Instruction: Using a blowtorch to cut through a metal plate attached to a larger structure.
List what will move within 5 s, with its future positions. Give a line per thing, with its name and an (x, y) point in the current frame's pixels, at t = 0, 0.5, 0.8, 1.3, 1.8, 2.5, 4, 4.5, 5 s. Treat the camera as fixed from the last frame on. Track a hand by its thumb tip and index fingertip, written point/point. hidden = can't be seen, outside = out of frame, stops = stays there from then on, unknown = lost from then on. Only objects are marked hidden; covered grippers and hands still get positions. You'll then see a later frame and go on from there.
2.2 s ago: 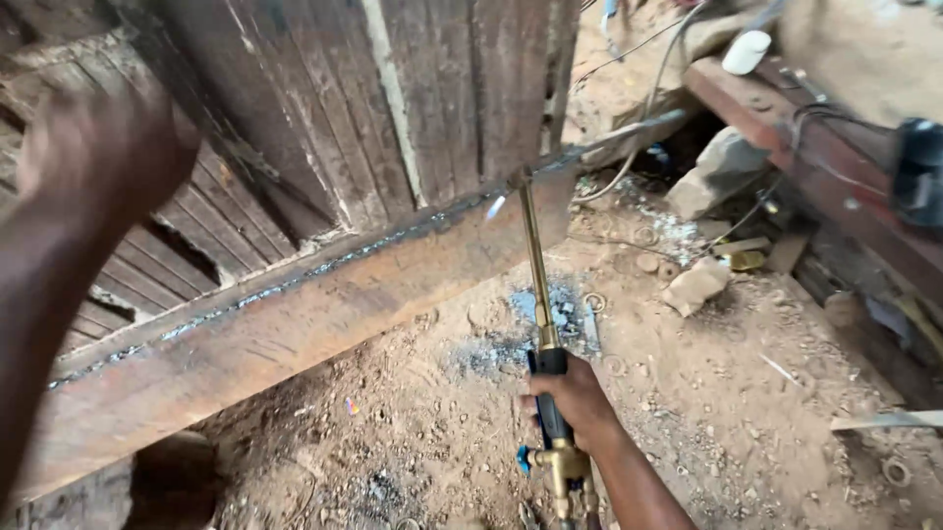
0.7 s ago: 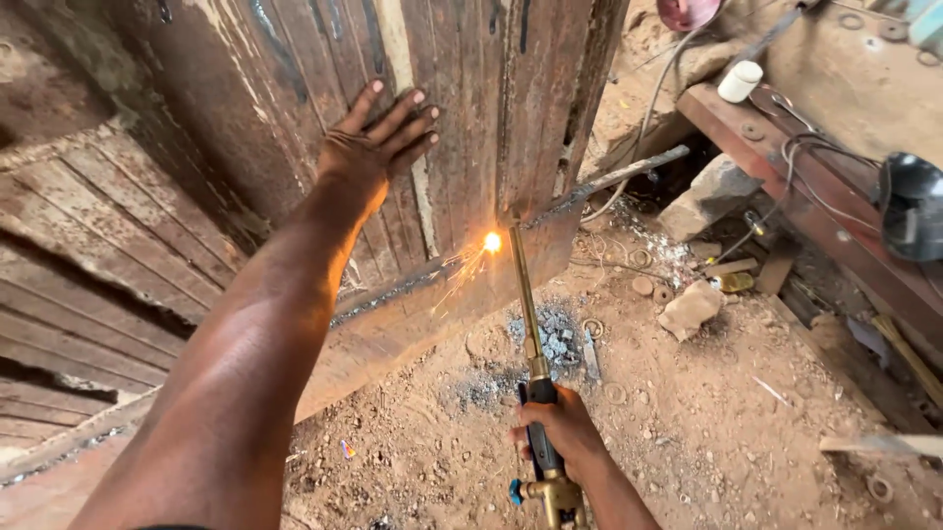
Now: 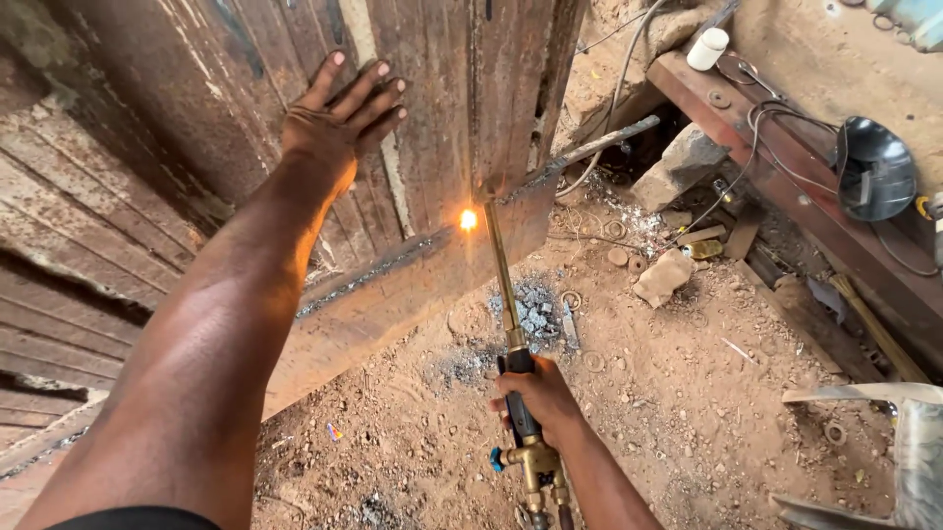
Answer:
left hand: (327, 145)/(401, 110) (326, 136)/(399, 107) (328, 148)/(400, 107) (339, 167)/(402, 111) (345, 184)/(402, 111) (339, 169)/(400, 112) (341, 169)/(398, 110) (341, 175)/(398, 112) (331, 165)/(405, 115)

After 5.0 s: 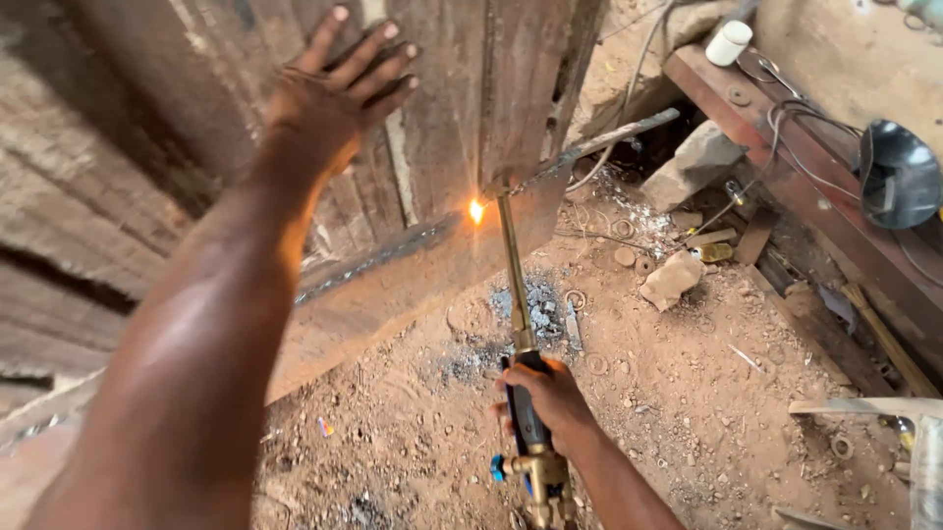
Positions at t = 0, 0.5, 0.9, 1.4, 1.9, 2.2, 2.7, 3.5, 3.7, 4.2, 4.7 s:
brass cutting torch with black handle: (528, 358) (533, 361) (544, 372) (552, 375) (549, 359) stops
left hand: (336, 139)/(415, 89) (559, 356)/(528, 357) (555, 354)/(534, 359) (422, 358)/(438, 353) (499, 351)/(467, 322) (187, 464)/(187, 480) (557, 342)/(544, 346) (557, 347)/(553, 353) stops
right hand: (503, 368)/(505, 370) (530, 370)/(522, 381) (539, 372)/(532, 387) (547, 359)/(540, 389) (549, 351)/(535, 378) (548, 347)/(538, 373) (549, 351)/(538, 381) (552, 352)/(537, 382) (551, 352)/(537, 382) (552, 352)/(538, 383) (551, 346)/(537, 370)

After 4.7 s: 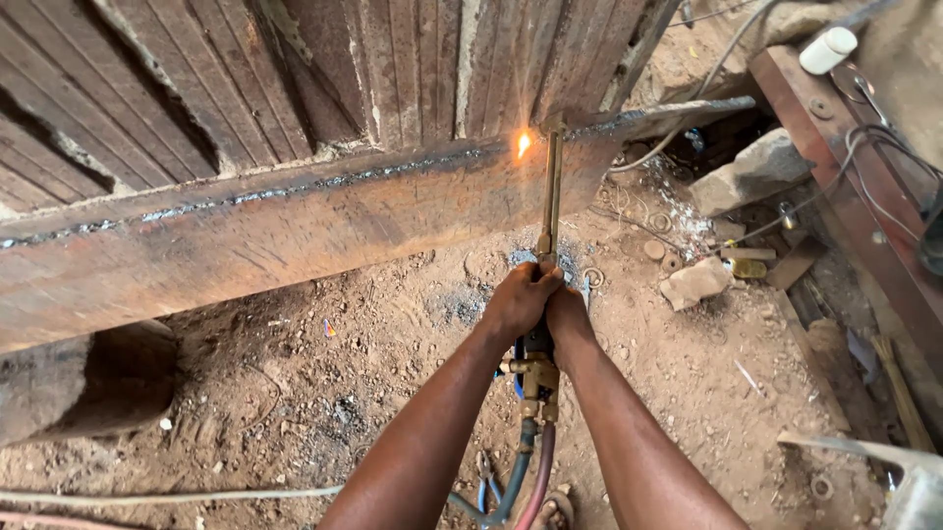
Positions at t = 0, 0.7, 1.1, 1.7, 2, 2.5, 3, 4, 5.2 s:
left hand: (559, 272)/(547, 282) (568, 259)/(560, 264) (563, 258)/(560, 261) (559, 258)/(556, 263) stops
right hand: (549, 275)/(528, 296) (561, 254)/(540, 282) (558, 254)/(536, 278) (556, 267)/(534, 282) stops

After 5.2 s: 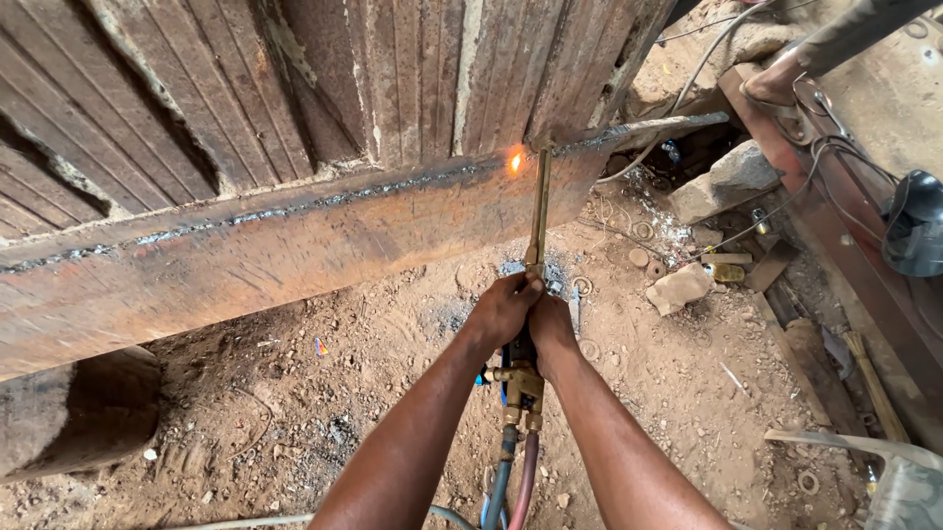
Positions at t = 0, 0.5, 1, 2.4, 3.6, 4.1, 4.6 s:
left hand: (537, 280)/(532, 279) (536, 278)/(528, 278) (536, 282)/(529, 283) (533, 278)/(533, 281) (530, 278)/(532, 283) (528, 282)/(528, 283) (521, 297)/(519, 289)

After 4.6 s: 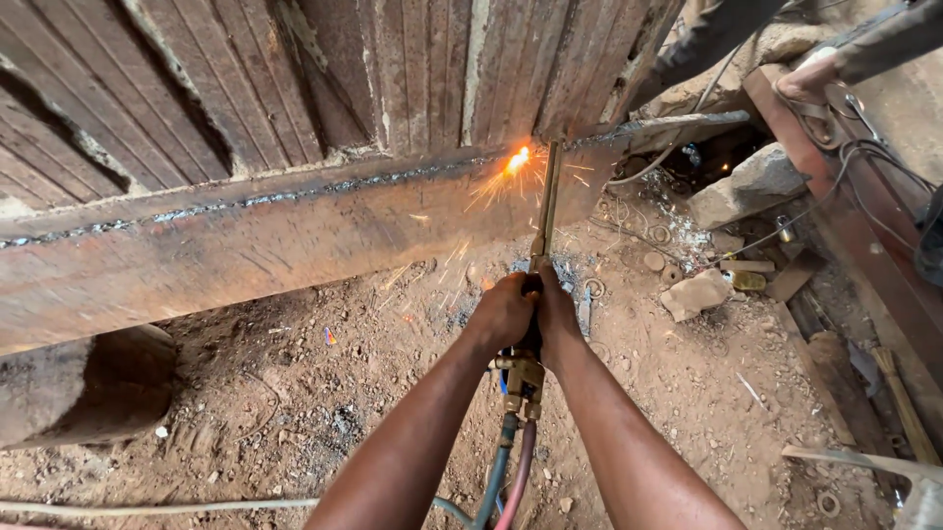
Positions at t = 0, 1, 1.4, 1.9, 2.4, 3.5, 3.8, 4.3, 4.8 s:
left hand: (536, 289)/(533, 282) (529, 306)/(529, 288) stops

